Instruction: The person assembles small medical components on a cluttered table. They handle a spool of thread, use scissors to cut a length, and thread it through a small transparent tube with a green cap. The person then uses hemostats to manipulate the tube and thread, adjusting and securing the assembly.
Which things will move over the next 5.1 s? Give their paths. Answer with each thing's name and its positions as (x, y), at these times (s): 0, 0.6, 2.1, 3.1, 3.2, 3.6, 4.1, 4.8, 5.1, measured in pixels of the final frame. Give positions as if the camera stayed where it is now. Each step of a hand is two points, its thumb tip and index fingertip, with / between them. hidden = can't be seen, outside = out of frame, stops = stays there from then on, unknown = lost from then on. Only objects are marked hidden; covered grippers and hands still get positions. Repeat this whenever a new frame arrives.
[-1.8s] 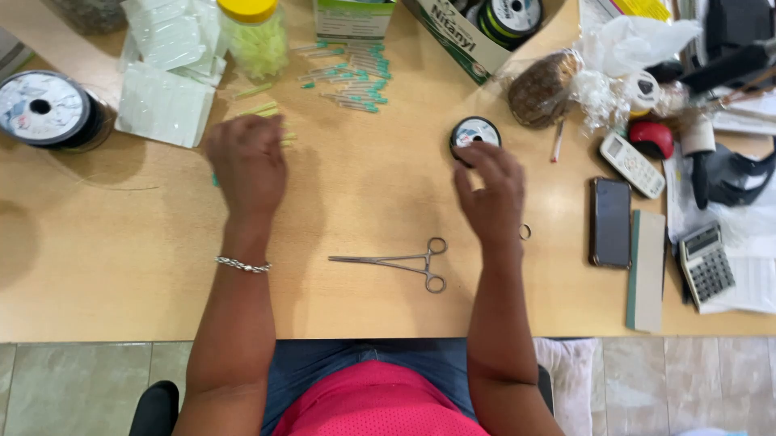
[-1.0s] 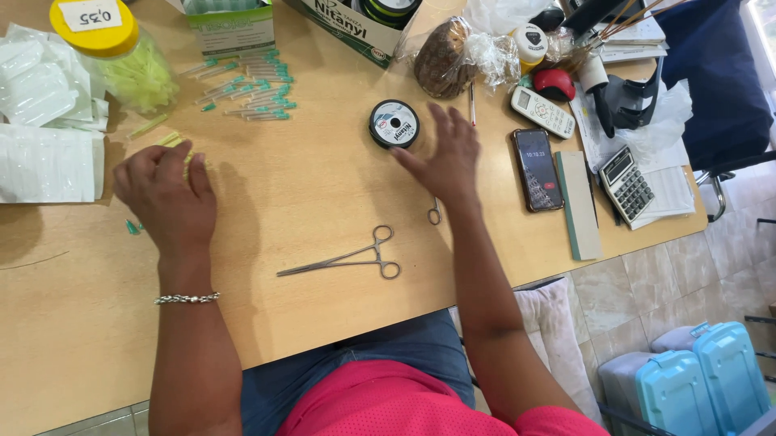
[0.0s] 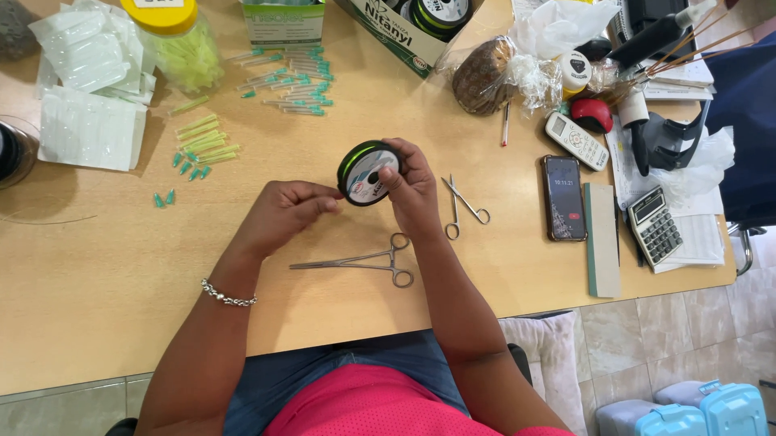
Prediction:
small black Nitanyl spool of green thread: (369, 173) (456, 151) (415, 142) (451, 216) (459, 233) (441, 278) (431, 225) (395, 203) (386, 189)
left hand: (336, 203)/(340, 194) (276, 181)/(274, 177) (166, 135)/(175, 141) outside outside unknown
right hand: (384, 169)/(391, 141) (484, 139)/(477, 124) (463, 194)/(462, 178) (446, 200)/(438, 189) (448, 207)/(434, 200) (418, 250)/(412, 252) (425, 195)/(419, 192) (375, 179)/(377, 181) (363, 168)/(371, 164)

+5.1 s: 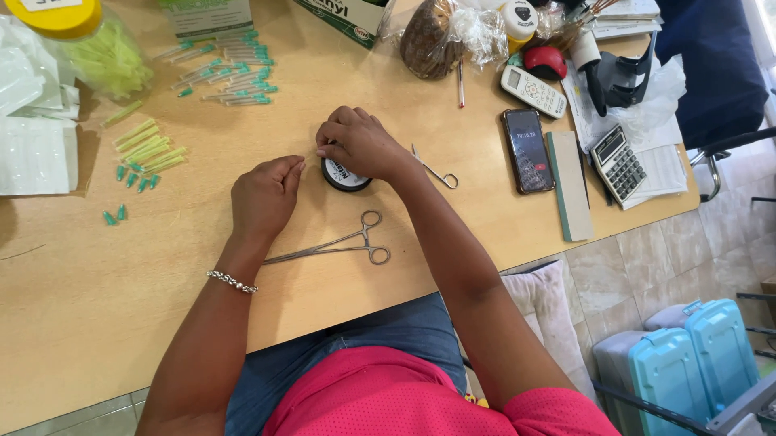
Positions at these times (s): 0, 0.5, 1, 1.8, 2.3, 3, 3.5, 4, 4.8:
small black Nitanyl spool of green thread: (346, 170) (419, 118) stops
small steel scissors: (427, 170) (427, 170) (424, 175) (316, 170) (321, 153) (356, 146) (343, 139) stops
left hand: (300, 162)/(301, 160) (293, 158)/(297, 158) (288, 157)/(294, 159) (279, 155)/(286, 156) (264, 149)/(273, 149) (267, 153)/(274, 151) (271, 157)/(269, 167) (260, 158)/(262, 152) (270, 161)/(273, 161)
right hand: (318, 152)/(326, 147) (438, 183)/(449, 170) (443, 193)/(444, 177) (322, 171)/(326, 186) (340, 176)/(344, 160) (384, 162)/(385, 158) (273, 110)/(270, 94) (281, 151)/(281, 148) (291, 156)/(293, 150)

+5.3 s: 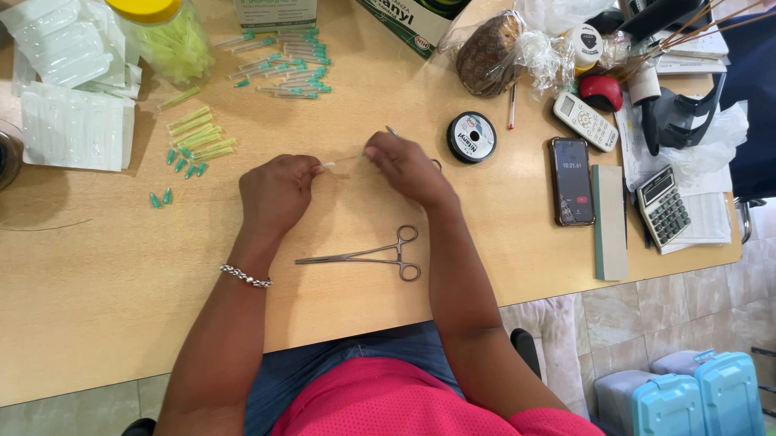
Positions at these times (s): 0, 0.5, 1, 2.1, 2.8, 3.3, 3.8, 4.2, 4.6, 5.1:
needle with green hub: (355, 157) (362, 132) (323, 152) (314, 159) hidden hidden (291, 149) (291, 155) stops
clear plastic needle cap: (326, 165) (318, 149) stops
length of thin yellow-green thread: hidden hidden (230, 224) hidden hidden (358, 216) (325, 205) (337, 189) (333, 168) (331, 171)
left hand: (316, 164)/(319, 166) (337, 172)/(319, 149) (318, 153)/(331, 149) (308, 151)/(319, 152) (293, 152)/(296, 150) (324, 164)/(324, 165) (276, 144)/(284, 139) (275, 143)/(284, 146) (287, 147)/(292, 152) (283, 148)/(290, 154)
right hand: (366, 149)/(367, 155) (374, 131)/(372, 136) (330, 167)/(339, 156) (308, 189)/(314, 181) (402, 126)/(406, 124) (339, 163)/(339, 162) (357, 149)/(357, 147) (362, 153)/(365, 150) (346, 167)/(341, 166) (348, 170)/(341, 172)

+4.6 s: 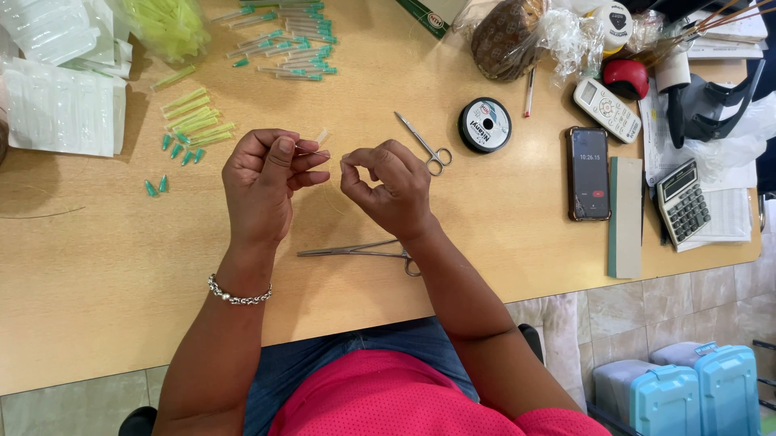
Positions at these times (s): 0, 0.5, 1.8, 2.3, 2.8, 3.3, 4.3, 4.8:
needle with green hub: (299, 149) (297, 147) (299, 148) (276, 139) (299, 148) (271, 136) (337, 173) (343, 180)
length of thin yellow-green thread: (337, 160) (335, 163) (324, 166) (326, 165) (323, 165) (325, 158) (339, 211) (334, 226)
left hand: (287, 136)/(293, 142) (283, 137)/(291, 143) (286, 139)/(295, 144) (258, 129)/(267, 132) (284, 136)/(292, 140) (251, 124)/(262, 128) (328, 160)/(332, 156) (348, 182)/(349, 167)
right hand: (351, 159)/(345, 159) (353, 162)/(346, 165) (331, 163)/(334, 142) (336, 165)/(342, 161) (329, 165)/(338, 154) (334, 162)/(342, 155) (340, 164)/(345, 146) (398, 126)/(394, 128)

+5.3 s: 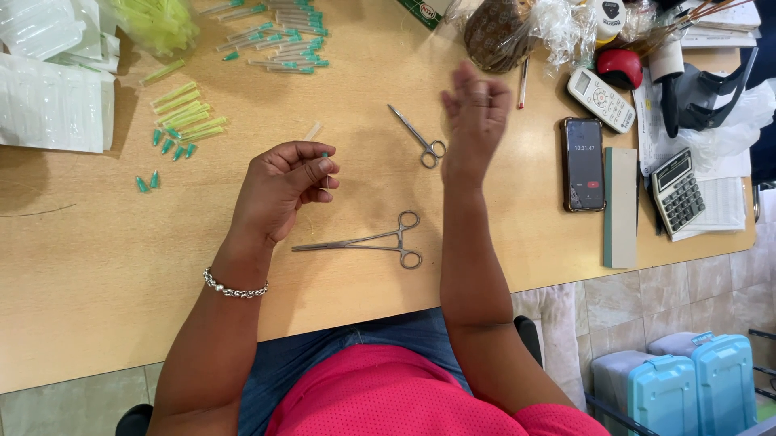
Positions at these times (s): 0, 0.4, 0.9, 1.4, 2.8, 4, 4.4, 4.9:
long steel hemostat: (363, 242) (363, 242) (363, 242) (363, 242) (363, 242) (363, 242) (370, 243) (378, 226)
needle with green hub: (326, 162) (333, 174) (329, 166) (333, 176) (340, 174) (251, 136) (274, 132) (276, 121)
length of thin yellow-green thread: (314, 224) (325, 218) (369, 127) (393, 159) (346, 139) (237, 40) (232, 80) (241, 67)
left hand: (330, 164)/(330, 152) (338, 168)/(337, 160) (334, 162)/(333, 154) (339, 163)/(340, 155) (344, 173)/(346, 163) (230, 126)/(236, 115) (259, 129)/(262, 119) (261, 127)/(260, 117)
right hand: (477, 83)/(480, 85) (330, 155)/(326, 143) (454, 83)/(445, 84) (332, 152)/(328, 141) (376, 112)/(377, 112) (369, 241)/(349, 210) (417, 264)/(404, 231) (403, 262)/(414, 234)

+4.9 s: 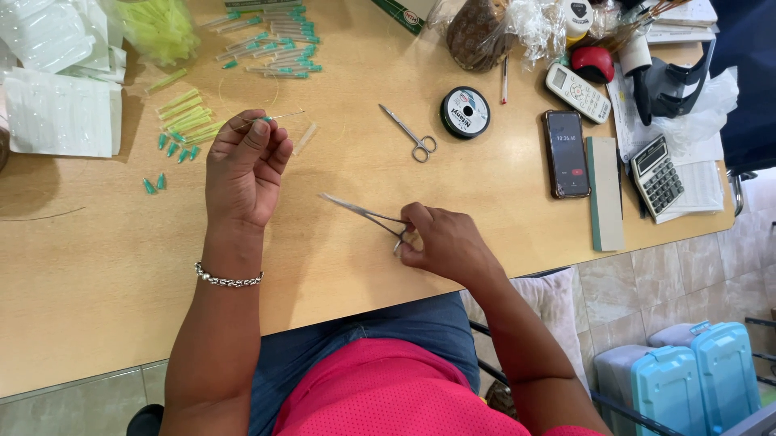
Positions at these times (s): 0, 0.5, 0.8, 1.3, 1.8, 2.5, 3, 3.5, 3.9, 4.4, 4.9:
long steel hemostat: (375, 218) (305, 178) (310, 183) (312, 174) stops
needle with green hub: (275, 117) (249, 107) (259, 107) (283, 113) (286, 112) (287, 114) (289, 116) (287, 114) (286, 115) (286, 114) (281, 120)
length of thin yellow-green thread: (242, 68) (222, 71) (236, 83) hidden hidden hidden hidden hidden hidden hidden hidden
left hand: (262, 123)/(260, 114) (237, 114)/(235, 109) (245, 114)/(245, 110) (271, 119)/(268, 115) (267, 115)/(279, 114) (273, 118)/(278, 117) (275, 121)/(279, 118) (273, 122)/(277, 118) (272, 120)/(277, 117) (272, 121)/(278, 118) (268, 125)/(275, 126)
right hand: (401, 249)/(410, 222) (306, 256)/(318, 212) (312, 258)/(320, 222) (314, 240)/(327, 218) (315, 234)/(331, 213) (314, 239)/(329, 216) (317, 242)/(327, 215) (316, 236)/(329, 218) (316, 238)/(329, 220) (316, 237)/(330, 223) (328, 237)/(332, 235)

